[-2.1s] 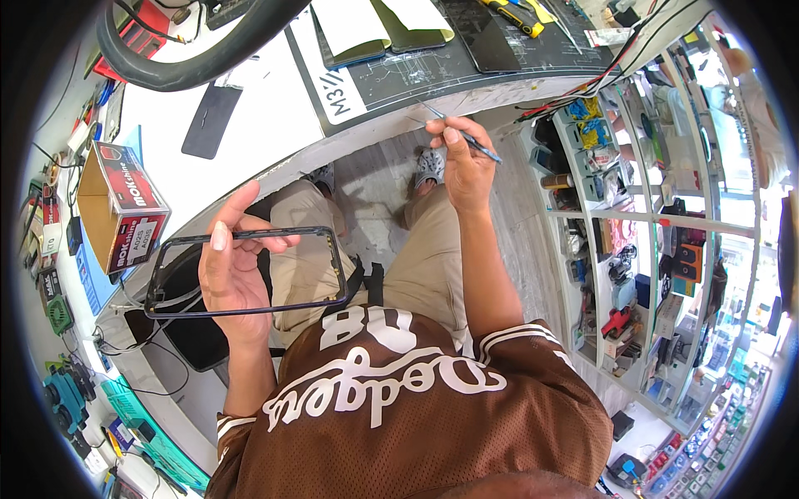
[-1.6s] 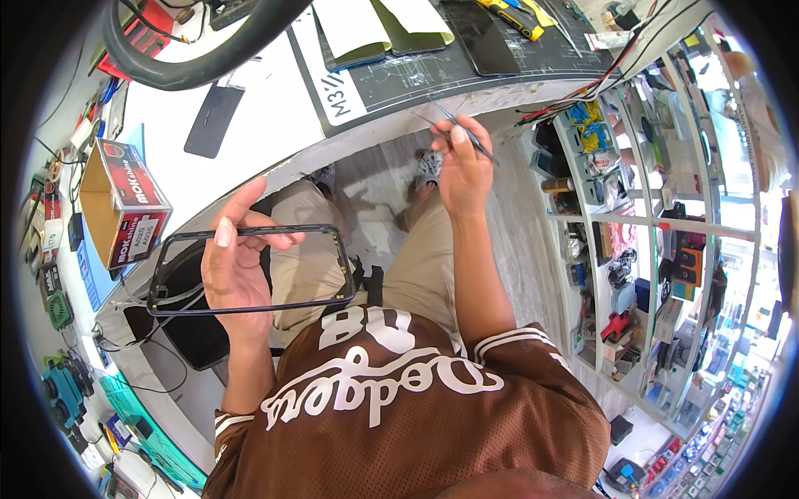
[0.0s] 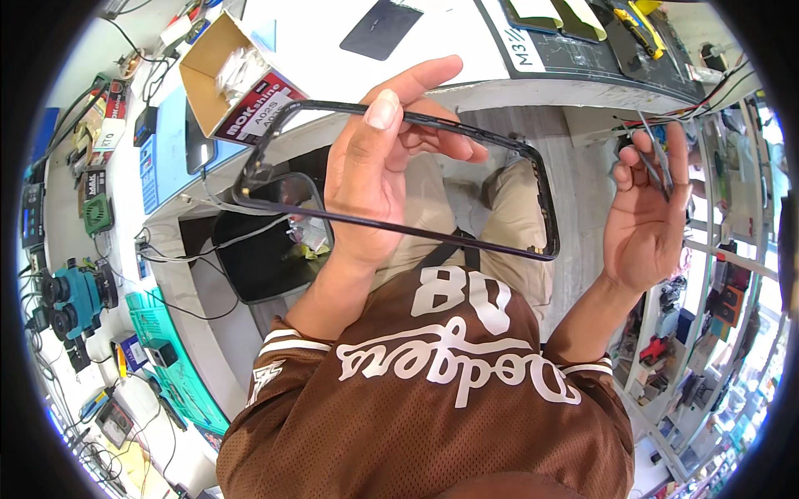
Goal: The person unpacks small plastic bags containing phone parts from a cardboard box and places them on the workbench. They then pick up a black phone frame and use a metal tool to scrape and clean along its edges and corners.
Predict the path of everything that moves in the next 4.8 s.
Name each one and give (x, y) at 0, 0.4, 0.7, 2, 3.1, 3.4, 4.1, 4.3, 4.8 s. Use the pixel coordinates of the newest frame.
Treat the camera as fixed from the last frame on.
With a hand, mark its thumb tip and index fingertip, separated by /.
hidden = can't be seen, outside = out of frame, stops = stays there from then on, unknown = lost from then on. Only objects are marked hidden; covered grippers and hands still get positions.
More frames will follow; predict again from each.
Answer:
black phone frame: (397, 178) (414, 230) (436, 247) (477, 239) (426, 213) (352, 198) (355, 170) (343, 180) (351, 154)
metal tweezers: (654, 160) (625, 221) (584, 253) (669, 223) (681, 167) (576, 34) (485, 28) (461, 30) (461, 30)
left hand: (376, 95)/(441, 66) (379, 151)/(430, 68) (408, 175)/(454, 70) (437, 161)/(473, 61) (369, 120)/(424, 56) (295, 141)/(352, 84) (315, 125)/(369, 95) (306, 130)/(357, 98) (335, 97)/(390, 63)
right hand: (690, 195)/(669, 132) (620, 230)/(606, 172) (567, 255)/(567, 222) (660, 223)/(663, 188) (705, 162)/(667, 134) (576, 43)/(575, 46) (395, 23)/(382, 15) (384, 17)/(386, 18) (417, 45)/(414, 51)

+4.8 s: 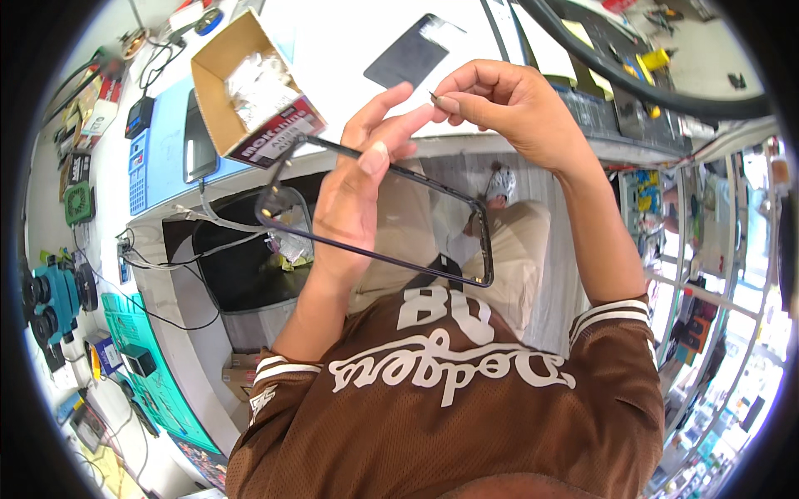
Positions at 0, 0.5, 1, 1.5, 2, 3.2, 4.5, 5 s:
black phone frame: (377, 210) (409, 267) (413, 309) (422, 327) (406, 301) (414, 311) (424, 313) (434, 313)
small phone side button: (436, 99) (468, 148) (504, 214) (522, 230) (510, 256) (490, 288) (493, 292) hidden
left hand: (372, 152)/(423, 117) (426, 197)/(490, 165) (422, 225)/(504, 186) (428, 242)/(521, 205) (415, 242)/(456, 168) (443, 260)/(466, 189) (458, 258)/(477, 193) (463, 254)/(476, 199)
right hand: (449, 101)/(442, 103) (505, 181)/(482, 180) (535, 207)/(482, 229) (544, 245)/(504, 247) (532, 273)/(529, 264) (501, 303)/(510, 293) (516, 303)/(505, 290) (522, 301)/(509, 293)

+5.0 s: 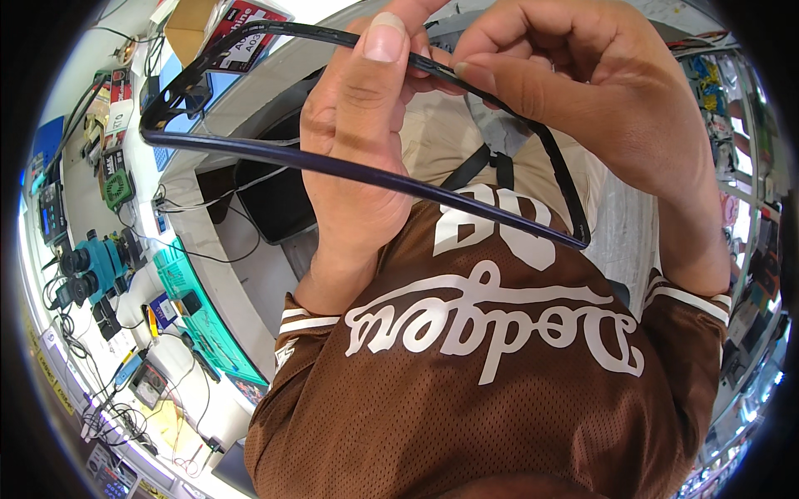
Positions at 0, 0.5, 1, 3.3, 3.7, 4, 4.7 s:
black phone frame: (368, 119) (360, 113) (358, 115) (369, 109) (401, 80) (388, 134) (384, 139)
left hand: (348, 12)/outside outside outside outside outside (461, 60)/(465, 37) (422, 50)/(470, 50)
right hand: (495, 72)/(480, 74) (481, 77)/(470, 79) (481, 73)/(474, 82) (473, 75)/(467, 68) (512, 77)/(498, 79) (509, 93)/(500, 81) (511, 74)/(494, 85)

